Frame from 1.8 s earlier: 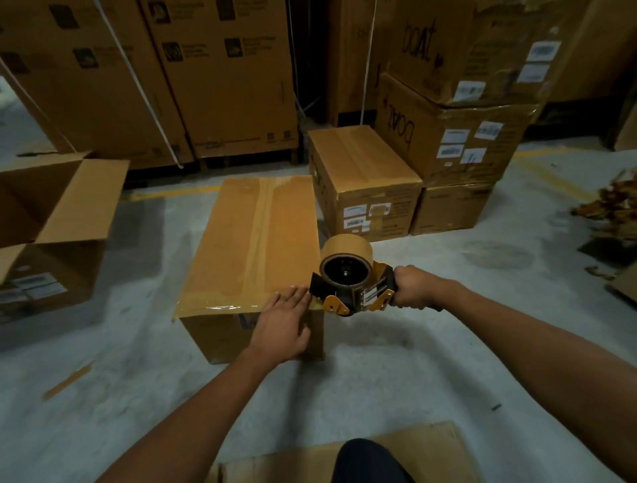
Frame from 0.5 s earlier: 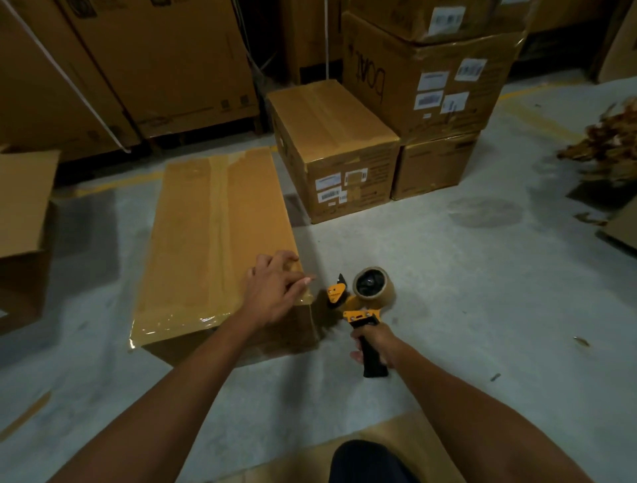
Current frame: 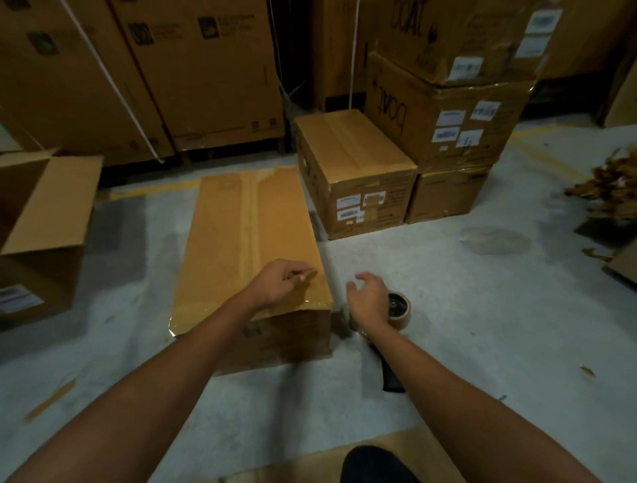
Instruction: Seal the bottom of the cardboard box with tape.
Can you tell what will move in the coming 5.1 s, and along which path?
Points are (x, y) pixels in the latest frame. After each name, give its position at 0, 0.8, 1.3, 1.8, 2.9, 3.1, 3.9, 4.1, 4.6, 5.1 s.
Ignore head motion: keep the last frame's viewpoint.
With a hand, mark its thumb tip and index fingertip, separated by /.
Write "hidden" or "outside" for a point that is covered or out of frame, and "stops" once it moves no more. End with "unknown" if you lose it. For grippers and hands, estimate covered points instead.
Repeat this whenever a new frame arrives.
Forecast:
left hand: (300, 279)/(310, 269) (266, 313)/(259, 301) (228, 317)/(239, 286) (211, 301)/(211, 292) (185, 298)/(190, 290) (192, 299)/(191, 288) (259, 303)/(251, 275) (257, 303)/(249, 277) (257, 310)/(257, 292) (255, 302)/(242, 283)
right hand: (350, 283)/(354, 281) (275, 312)/(290, 289) (267, 311)/(282, 286) (233, 324)/(253, 295) (292, 285)/(294, 276) (291, 287)/(295, 276) (261, 316)/(266, 283) (260, 317)/(266, 282) (268, 315)/(261, 290) (271, 301)/(281, 280)

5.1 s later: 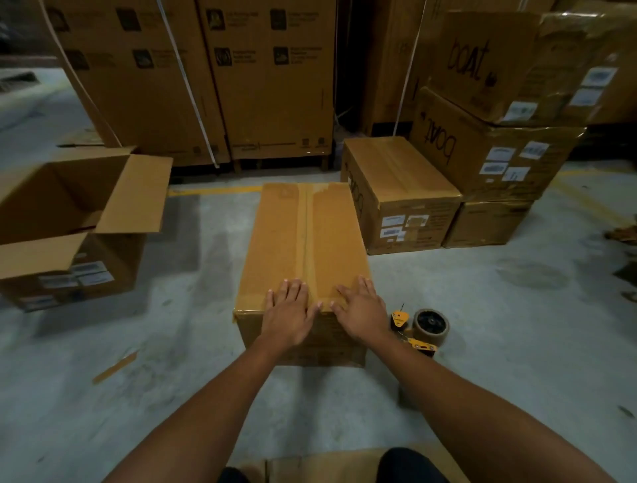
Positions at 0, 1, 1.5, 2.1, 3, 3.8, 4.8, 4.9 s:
taped brown cardboard box: (305, 266) (275, 293) (248, 320) (238, 322) (196, 350) (211, 338) stops
yellow and black tape dispenser: (421, 339) (421, 339) (421, 339) (421, 339) (421, 339) (438, 354) (418, 270) (421, 266)
left hand: (318, 299)/(304, 282) (253, 263)/(236, 260) (262, 285)/(257, 279) (316, 264)/(297, 249) (303, 302)/(287, 299) (349, 282)/(339, 269) (366, 261)/(361, 257) (361, 260)/(357, 254)
right hand: (332, 300)/(339, 284) (293, 285)/(336, 272) (286, 302)/(291, 303) (322, 251)/(348, 232) (336, 301)/(350, 301) (449, 383)/(455, 383) (411, 317)/(425, 306) (417, 309)/(430, 304)

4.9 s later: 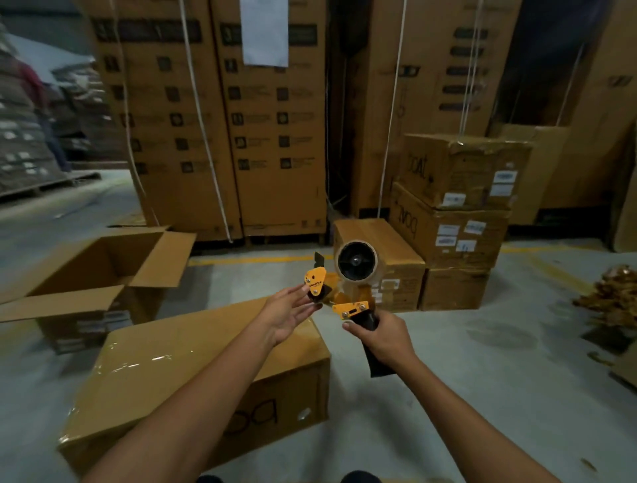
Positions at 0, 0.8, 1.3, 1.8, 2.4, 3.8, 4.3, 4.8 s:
yellow and black tape dispenser: (351, 297) (324, 285) (331, 293) (326, 295) (324, 297) (335, 323) (335, 320) (339, 299)
left hand: (307, 289)/(309, 288) (278, 272)/(284, 274) (295, 280)/(300, 280) (291, 286)/(298, 287) (286, 287)/(292, 288) (299, 310)/(307, 309) (310, 370)/(305, 328) (327, 338)/(314, 309)
right hand: (343, 323)/(358, 323) (320, 306)/(322, 299) (317, 301)/(319, 302) (316, 306)/(318, 306) (315, 310)/(315, 309) (329, 343)/(329, 339) (330, 343)/(332, 340) (338, 319)/(339, 317)

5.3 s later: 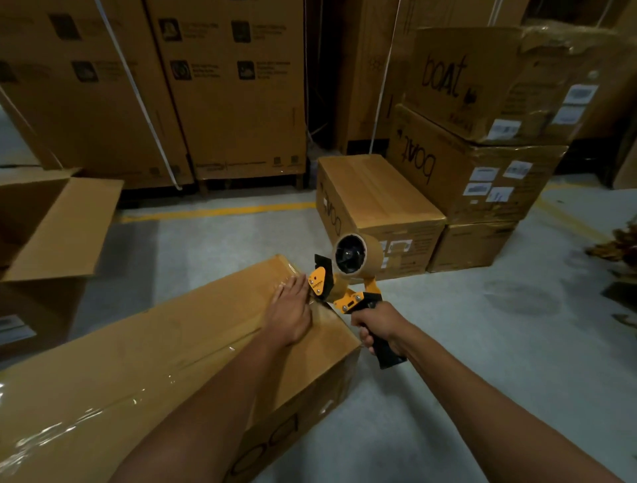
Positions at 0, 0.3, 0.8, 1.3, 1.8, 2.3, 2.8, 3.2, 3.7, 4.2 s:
yellow and black tape dispenser: (352, 291) (375, 311) (399, 333) (415, 352) (420, 370) (406, 365) (406, 366) (409, 366) (414, 371) (502, 451)
left hand: (309, 300)/(306, 272) (308, 304)/(316, 280) (319, 324)/(338, 302) (347, 371)/(355, 325) (343, 368)/(354, 325) (349, 368)/(357, 334) (346, 368)/(356, 332) (344, 367)/(356, 330) (346, 369)/(357, 333) (343, 361)/(349, 326)
right hand: (355, 325)/(360, 325) (385, 354)/(390, 348) (407, 378)/(413, 376) (428, 401)/(435, 401) (446, 422)/(456, 421) (440, 408)/(440, 409) (441, 407)/(441, 415) (444, 410)/(442, 415) (446, 400)/(457, 414) outside

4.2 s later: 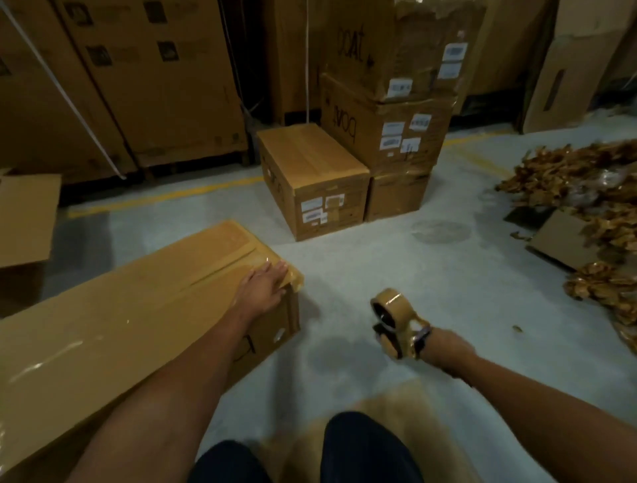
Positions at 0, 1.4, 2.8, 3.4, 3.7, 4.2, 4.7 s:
taped brown cardboard box: (139, 344) (139, 344) (139, 344) (139, 344) (139, 344) (139, 344) (174, 315)
yellow and black tape dispenser: (403, 331) (362, 310) stops
left hand: (282, 291)/(285, 265) (283, 279)/(277, 253) (237, 220)/(223, 222) (259, 237)/(260, 246) (255, 230)/(247, 231) (239, 220)/(230, 223) (238, 220)/(233, 223)
right hand: (421, 355)/(426, 358) (283, 259)/(276, 261) (262, 250)/(264, 242) (256, 249)/(256, 263) (276, 257)/(269, 259) (252, 250)/(259, 249) (262, 252)/(266, 250)

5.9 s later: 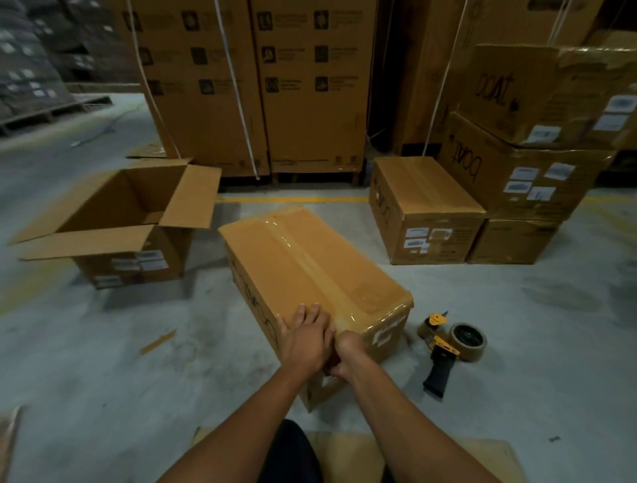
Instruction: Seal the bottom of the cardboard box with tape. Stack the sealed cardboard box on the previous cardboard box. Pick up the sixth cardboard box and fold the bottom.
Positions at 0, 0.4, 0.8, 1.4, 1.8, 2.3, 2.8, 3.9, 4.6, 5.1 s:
taped brown cardboard box: (311, 294) (313, 293) (318, 288) (327, 274) (379, 205) (437, 186) (431, 173) (426, 157) stops
left hand: (332, 323)/(328, 310) (305, 316)/(269, 310) (296, 305)/(274, 298) (263, 248)/(268, 244) (330, 167)/(329, 153) (406, 147)/(404, 137) (419, 136)/(416, 124) (373, 120)/(365, 120) (105, 183)/(128, 186) (139, 218)/(130, 211)
right hand: (333, 336)/(323, 340) (367, 302)/(399, 285) (381, 291)/(390, 294) (388, 232)/(398, 240) (470, 169)/(478, 177) (506, 144)/(519, 145) (481, 137)/(479, 142) (438, 151)/(447, 141) (222, 189)/(227, 169) (196, 213)/(191, 199)

